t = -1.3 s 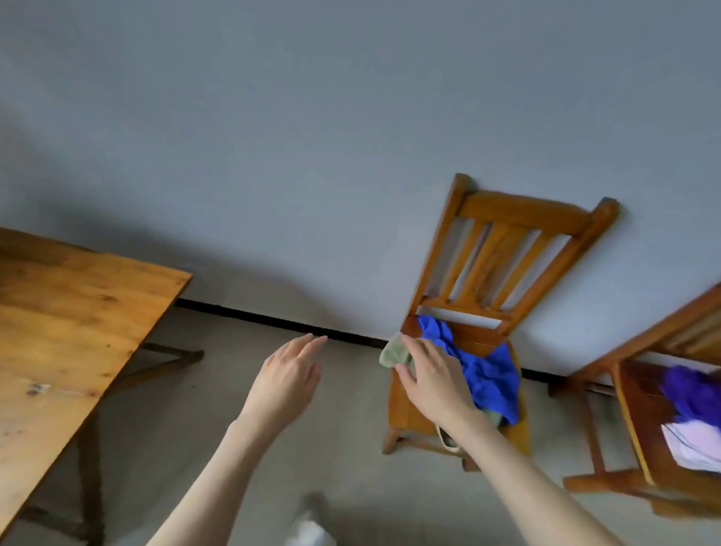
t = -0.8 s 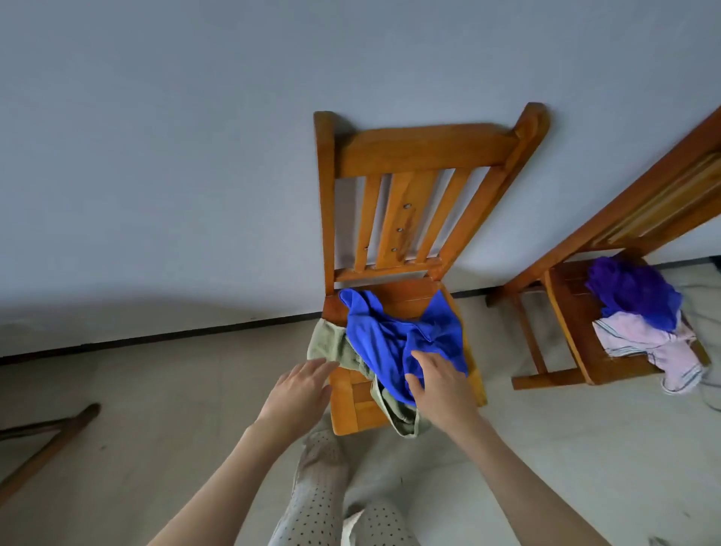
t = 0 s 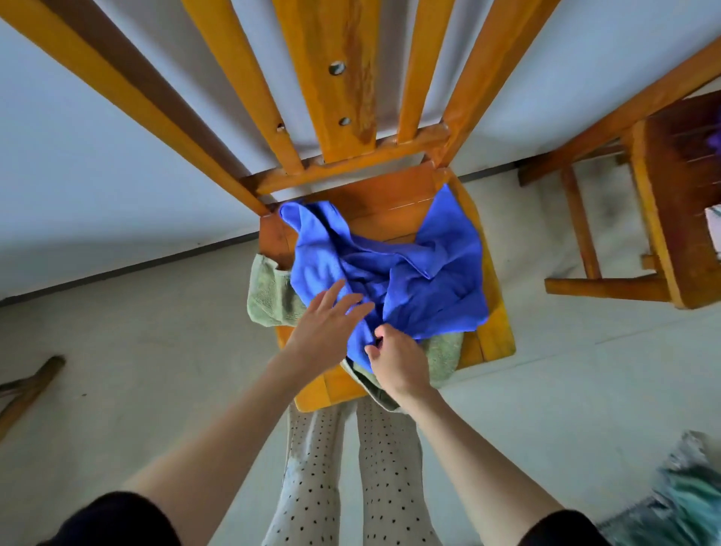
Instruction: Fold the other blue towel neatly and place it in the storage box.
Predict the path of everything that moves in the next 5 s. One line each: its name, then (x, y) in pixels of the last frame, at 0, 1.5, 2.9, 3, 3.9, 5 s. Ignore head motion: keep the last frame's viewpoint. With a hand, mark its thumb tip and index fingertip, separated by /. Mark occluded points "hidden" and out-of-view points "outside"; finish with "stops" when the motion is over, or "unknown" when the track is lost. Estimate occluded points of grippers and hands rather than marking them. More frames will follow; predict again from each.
blue towel: (389, 276) hidden hidden hidden outside outside

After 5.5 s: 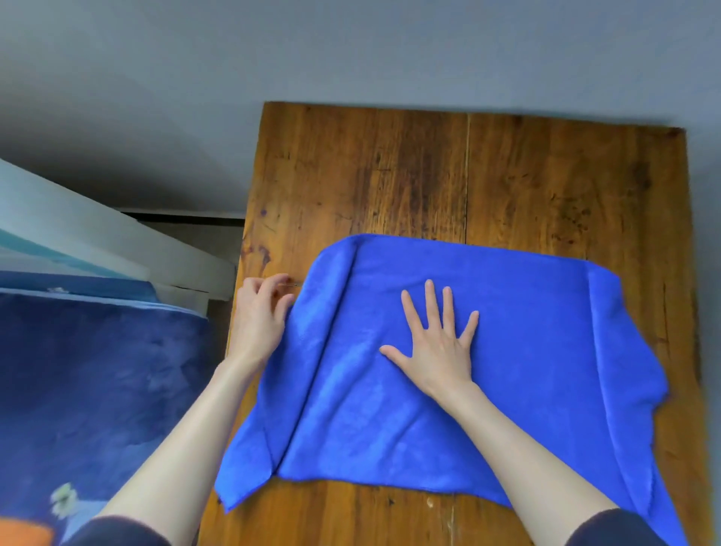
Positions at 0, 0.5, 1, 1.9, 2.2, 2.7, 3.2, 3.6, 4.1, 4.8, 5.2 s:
blue towel: (451, 371) (439, 370) (396, 361) (415, 364) (415, 364) (459, 375) (462, 367) (461, 368) (464, 366) (454, 363) (465, 369)
left hand: (288, 295)/(287, 278) (282, 310)/(278, 315) (238, 247)/(233, 228) (316, 288)/(320, 253) (459, 342)/(461, 312) (544, 367)/(541, 332) (543, 366)/(541, 330) (545, 365)/(544, 331) (692, 488)/(648, 482) (634, 458)/(623, 458) (658, 466)/(653, 469)
right hand: (381, 343)/(408, 288) (381, 345)/(412, 290) (380, 344)/(411, 290) (458, 344)/(474, 307) (597, 371)/(601, 356) (683, 359)/(689, 363) (715, 337)/(698, 344) (709, 410)/(713, 413) (679, 426)/(673, 426) (714, 324)/(698, 334) outside

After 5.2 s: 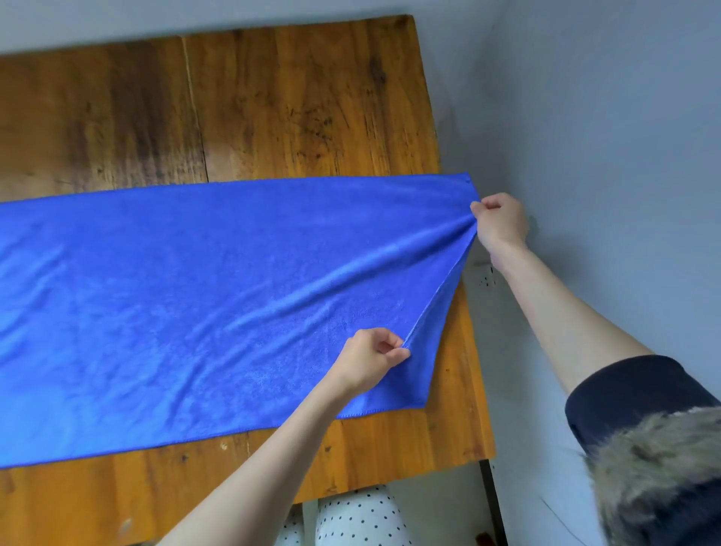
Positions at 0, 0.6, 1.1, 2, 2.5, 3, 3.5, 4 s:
blue towel: (220, 310) (199, 312) (91, 340) (128, 315) (184, 298) (242, 335) (249, 336) (238, 337)
left hand: (409, 348)/(404, 351) (334, 339)/(324, 349) outside (40, 404)/(26, 374) (91, 323)/(79, 298) (159, 306)/(165, 280) (76, 252)/(78, 229) (48, 244)/(58, 246)
right hand: (478, 202)/(475, 204) (438, 172)/(436, 168) (50, 172)/(52, 170) (160, 273)/(165, 227) (226, 292)/(232, 234) (294, 328)/(318, 338) (318, 198)/(337, 196) (307, 195)/(303, 196)

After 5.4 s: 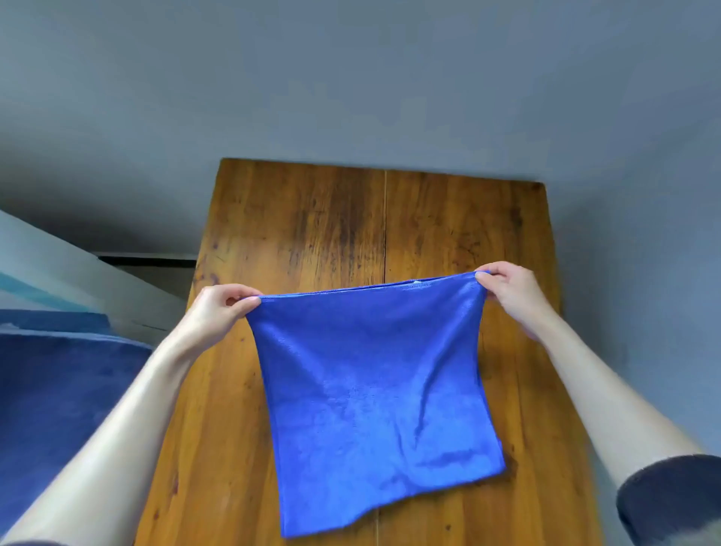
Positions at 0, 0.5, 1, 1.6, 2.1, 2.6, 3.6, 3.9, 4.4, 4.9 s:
blue towel: (377, 388) (359, 315) (371, 318) (377, 323) (410, 319) (387, 435) (383, 380) stops
left hand: (257, 296)/(266, 299) (170, 202)/(186, 208) outside (129, 168)/(149, 165) (198, 310)/(210, 307) (249, 442)/(257, 442) (283, 315)/(289, 315) (281, 315)/(285, 310) (345, 363)/(339, 331) (329, 364)/(323, 330)
right hand: (476, 273)/(470, 272) (604, 239)/(601, 236) outside (644, 196)/(626, 186) (622, 307)/(619, 304) (544, 443)/(532, 446) (493, 332)/(484, 328) (483, 324)/(482, 320) (405, 366)/(415, 334) (431, 365)/(448, 334)

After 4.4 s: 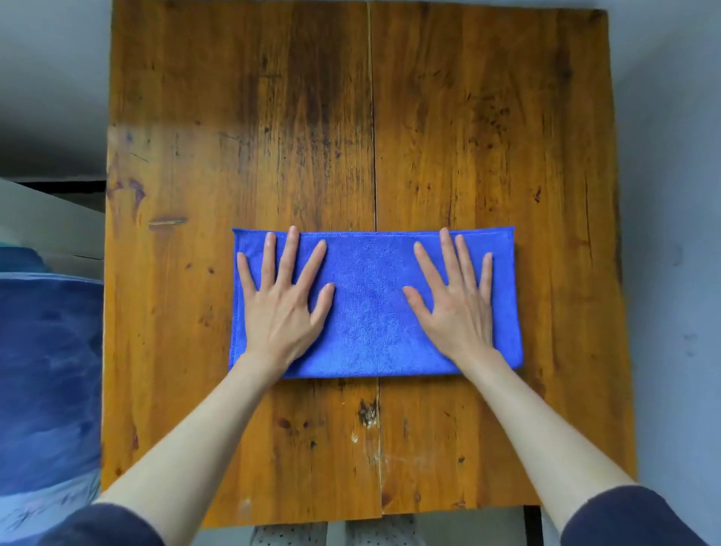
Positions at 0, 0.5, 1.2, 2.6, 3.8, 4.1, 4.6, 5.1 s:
blue towel: (375, 302) (375, 302) (375, 302) (340, 271) (409, 271) stops
left hand: (328, 288)/(318, 247) (308, 290)/(296, 248) (240, 308)/(233, 289) (235, 236)/(231, 229) (393, 272)/(389, 240) (405, 282)/(396, 243) (400, 250)/(394, 206) (400, 275)/(399, 235)
right hand: (406, 286)/(418, 245) (441, 282)/(463, 242) (371, 333)/(380, 290) (338, 287)/(348, 243) (462, 291)/(462, 295) (471, 296)/(468, 295) (431, 252)/(443, 215) (439, 266)/(450, 227)

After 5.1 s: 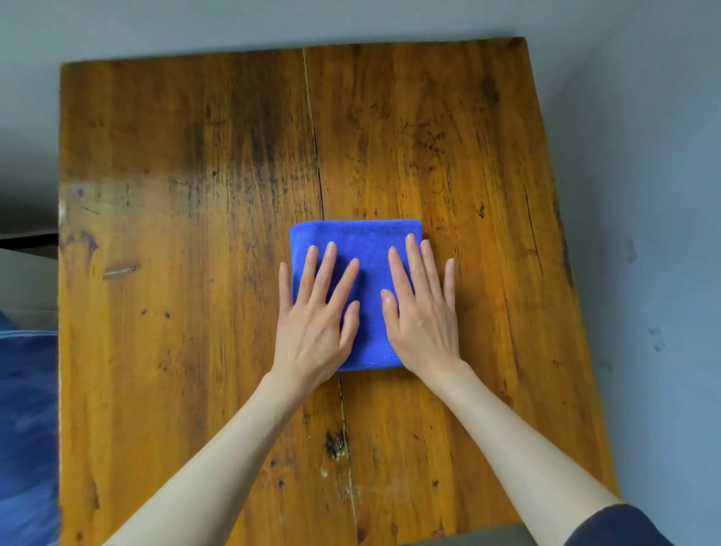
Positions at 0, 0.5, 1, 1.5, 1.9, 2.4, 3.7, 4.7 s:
blue towel: (360, 295) (360, 295) (360, 296) (357, 318) (306, 398) outside outside outside
left hand: (352, 300)/(348, 261) (318, 304)/(321, 269) (303, 280)/(293, 278) (305, 303)/(298, 307) (229, 406)/(223, 408) outside outside outside
right hand: (389, 288)/(397, 249) (403, 296)/(410, 269) (406, 278)/(412, 302) (406, 307)/(401, 309) (363, 368)/(359, 345) outside outside outside

